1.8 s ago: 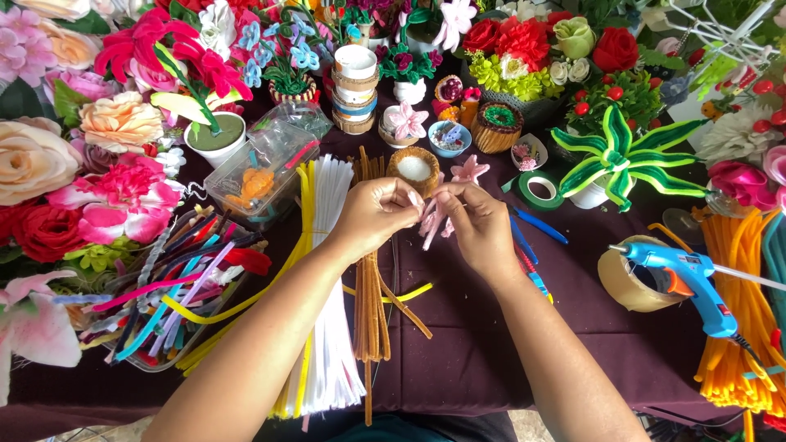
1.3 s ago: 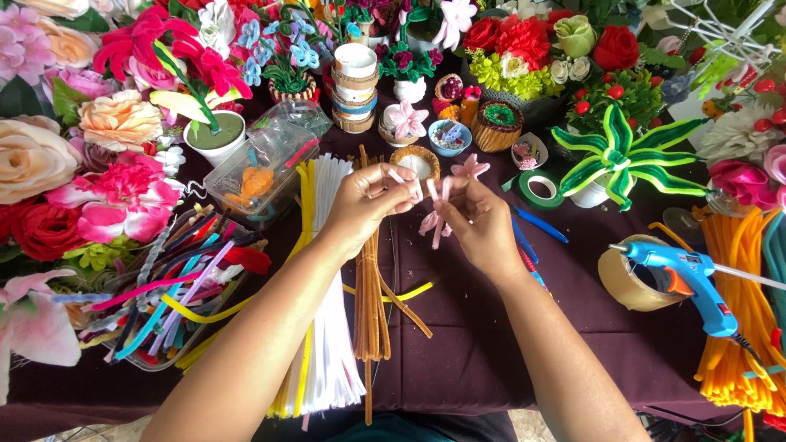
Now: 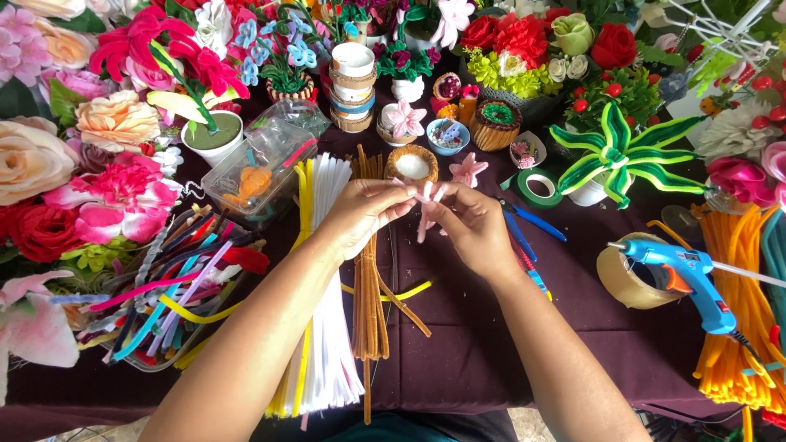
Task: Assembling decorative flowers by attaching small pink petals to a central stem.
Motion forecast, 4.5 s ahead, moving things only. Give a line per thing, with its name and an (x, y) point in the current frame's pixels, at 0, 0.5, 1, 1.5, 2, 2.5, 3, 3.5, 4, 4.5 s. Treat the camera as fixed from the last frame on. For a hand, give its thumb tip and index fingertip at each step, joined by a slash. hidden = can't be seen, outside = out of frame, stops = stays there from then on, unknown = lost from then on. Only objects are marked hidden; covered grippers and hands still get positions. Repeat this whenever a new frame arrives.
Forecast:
pink pipe-cleaner petal: (427, 194) (438, 194) (435, 207) (436, 208) (438, 202) (439, 198) (435, 194) (438, 208) (444, 210) (446, 215)
left hand: (413, 190)/(417, 188) (410, 192)/(411, 185) (435, 216)/(443, 226) (432, 221)/(438, 238) (433, 216)/(440, 211) (435, 210)/(441, 206) (428, 204)/(436, 202) (427, 217)/(437, 221) (427, 222)/(440, 225) (430, 232)/(440, 237)
right hand: (424, 205)/(423, 195) (456, 180)/(454, 185) (439, 192)/(441, 203) (438, 187)/(440, 202) (449, 180)/(446, 183) (456, 180)/(453, 186) (442, 181)/(448, 186) (449, 211)/(442, 187) (460, 209)/(447, 183) (440, 222)/(428, 217)

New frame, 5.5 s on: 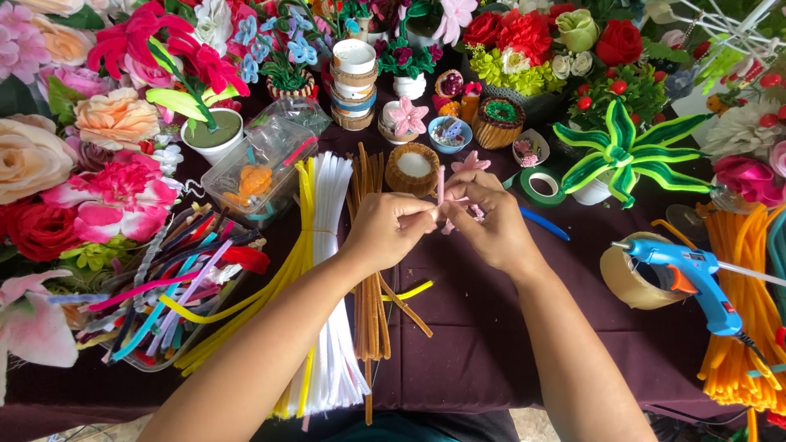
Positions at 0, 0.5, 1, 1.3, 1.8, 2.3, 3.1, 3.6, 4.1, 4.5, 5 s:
pink pipe-cleaner petal: (441, 204) (441, 199) (438, 195) (442, 213) (445, 223) (445, 225) (441, 209) (446, 196) (439, 217) (434, 216) (428, 205)
left hand: (432, 213)/(443, 213) (433, 207)/(445, 204) (431, 206)/(442, 211) (431, 218)/(443, 229) (431, 231)/(442, 238) (435, 231)/(448, 233) (440, 219)/(450, 221) (439, 208)/(438, 193) (433, 217)/(430, 216) (430, 207)/(431, 224) (427, 200)/(432, 192)
right hand: (442, 209)/(440, 209) (447, 198)/(444, 202) (486, 171)/(460, 166) (453, 212)/(447, 198) (449, 224)/(440, 217) (449, 222)/(444, 218) (445, 215)/(449, 215) (448, 195)/(449, 198) (445, 210)/(440, 208) (435, 206)/(431, 206) (430, 201)/(429, 195)

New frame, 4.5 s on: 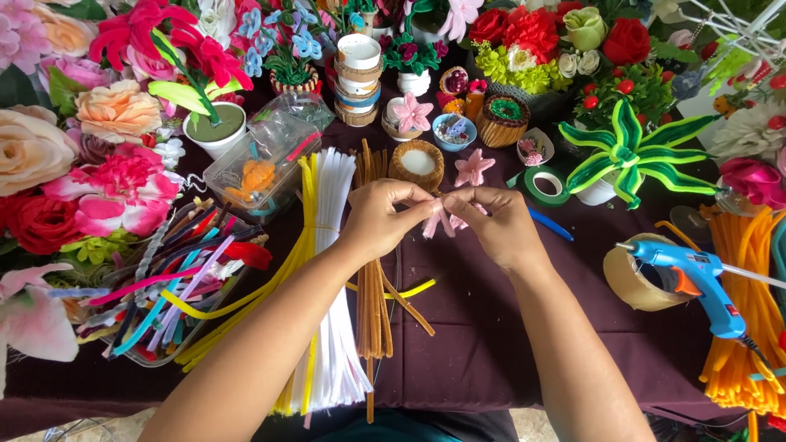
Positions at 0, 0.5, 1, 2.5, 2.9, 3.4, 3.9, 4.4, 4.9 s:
pink pipe-cleaner petal: (438, 214) (433, 203) (434, 207) (432, 192) stops
left hand: (435, 205)/(436, 221) (431, 197)/(437, 190) (436, 202)/(437, 191) (439, 202)/(437, 200) (440, 201)/(440, 196) (431, 203)/(434, 185) (429, 208)/(435, 193) (431, 208)/(433, 195) (437, 205)/(436, 185)
right hand: (440, 203)/(435, 204) (434, 199)/(433, 192) (431, 198)/(434, 187) (437, 191)/(442, 181) (446, 189)/(447, 175) (440, 193)/(444, 177) (434, 195)/(437, 186) (436, 194)/(436, 195) (437, 198)/(446, 174)

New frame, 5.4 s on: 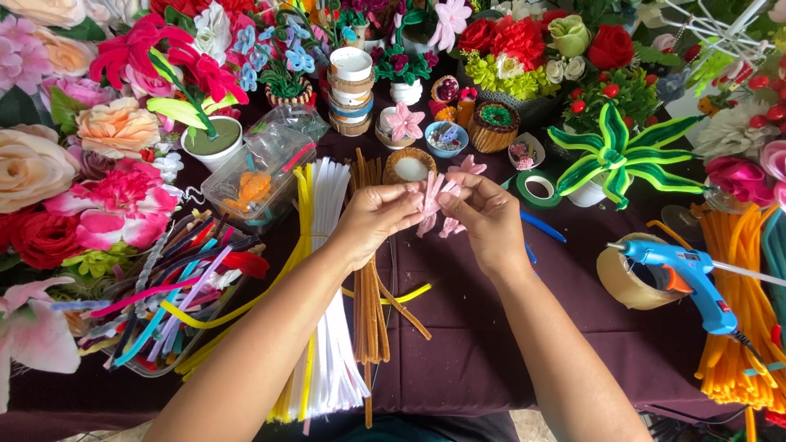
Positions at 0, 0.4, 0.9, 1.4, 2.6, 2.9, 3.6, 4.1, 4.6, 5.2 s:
pink pipe-cleaner petal: (431, 195) (430, 201) (435, 217) (432, 232) (427, 233) (430, 215) (431, 209) stops
left hand: (424, 200)/(427, 183) (432, 209)/(434, 195) (433, 227)/(440, 223) (429, 246)/(434, 248) (433, 243)/(438, 249) (433, 223)/(439, 219) (431, 216)/(438, 219) (428, 212)/(433, 209) (430, 216)/(438, 213) (432, 216)/(438, 216)
right hand: (438, 196)/(447, 178) (423, 209)/(432, 185) (431, 231)/(433, 192) (433, 248)/(422, 219) (437, 238)/(430, 229) (444, 208)/(441, 200) (433, 207)/(432, 210) (435, 201)/(437, 207) (446, 196)/(441, 202) (437, 201)/(434, 212)

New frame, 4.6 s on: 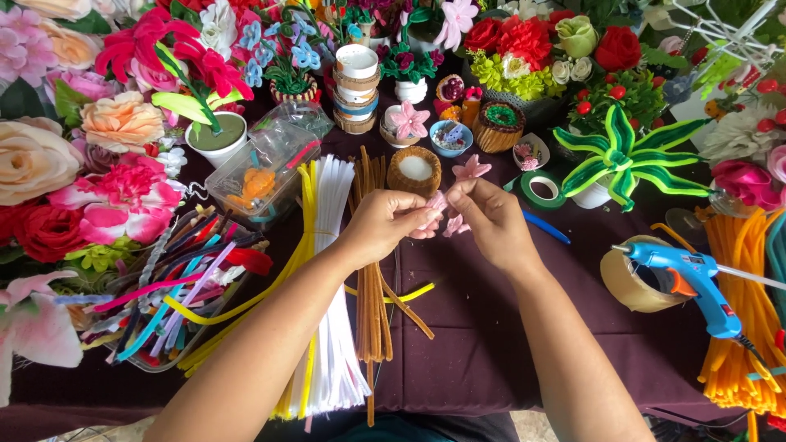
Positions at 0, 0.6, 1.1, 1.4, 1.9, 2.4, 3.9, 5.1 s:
pink pipe-cleaner petal: (436, 203) (437, 203) (432, 195) (435, 197) (434, 197) (422, 223) (453, 241) (439, 199)
left hand: (435, 215)/(442, 212) (436, 215)/(442, 215) (431, 205)/(440, 208) (434, 208)/(441, 211) (434, 206)/(441, 211) (420, 229)/(427, 233) (439, 235)/(440, 241) (436, 201)/(446, 206)
right hand: (451, 195)/(446, 201) (442, 200)/(439, 211) (449, 194)/(444, 196) (435, 204)/(433, 202) (447, 205)/(445, 208) (428, 220)/(418, 225) (452, 235)/(443, 233) (452, 198)/(446, 200)

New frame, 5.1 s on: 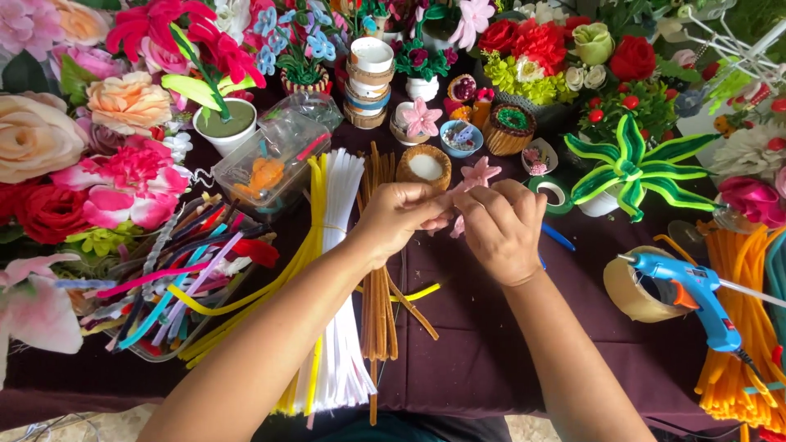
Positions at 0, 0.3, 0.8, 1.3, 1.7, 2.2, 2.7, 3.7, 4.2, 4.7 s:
pink pipe-cleaner petal: (451, 200) (440, 212) (439, 194) (440, 209) (438, 217) (437, 222) (438, 219) (437, 195) (439, 195) (445, 204)
left hand: (447, 202)/(457, 208) (437, 218)/(440, 220) (430, 201)/(435, 202) (435, 215)/(440, 217) (434, 219)/(440, 221) (434, 222)/(439, 223) (435, 219)/(435, 224) (434, 184)/(437, 182) (441, 180)/(444, 187) (450, 216)/(449, 212)
right hand: (464, 200)/(458, 201) (443, 209)/(439, 218) (450, 196)/(449, 189) (451, 207)/(443, 207) (448, 209)/(442, 209) (444, 214)/(443, 212) (443, 214)/(445, 211) (435, 211)/(438, 207) (436, 207)/(434, 207) (443, 201)/(442, 199)

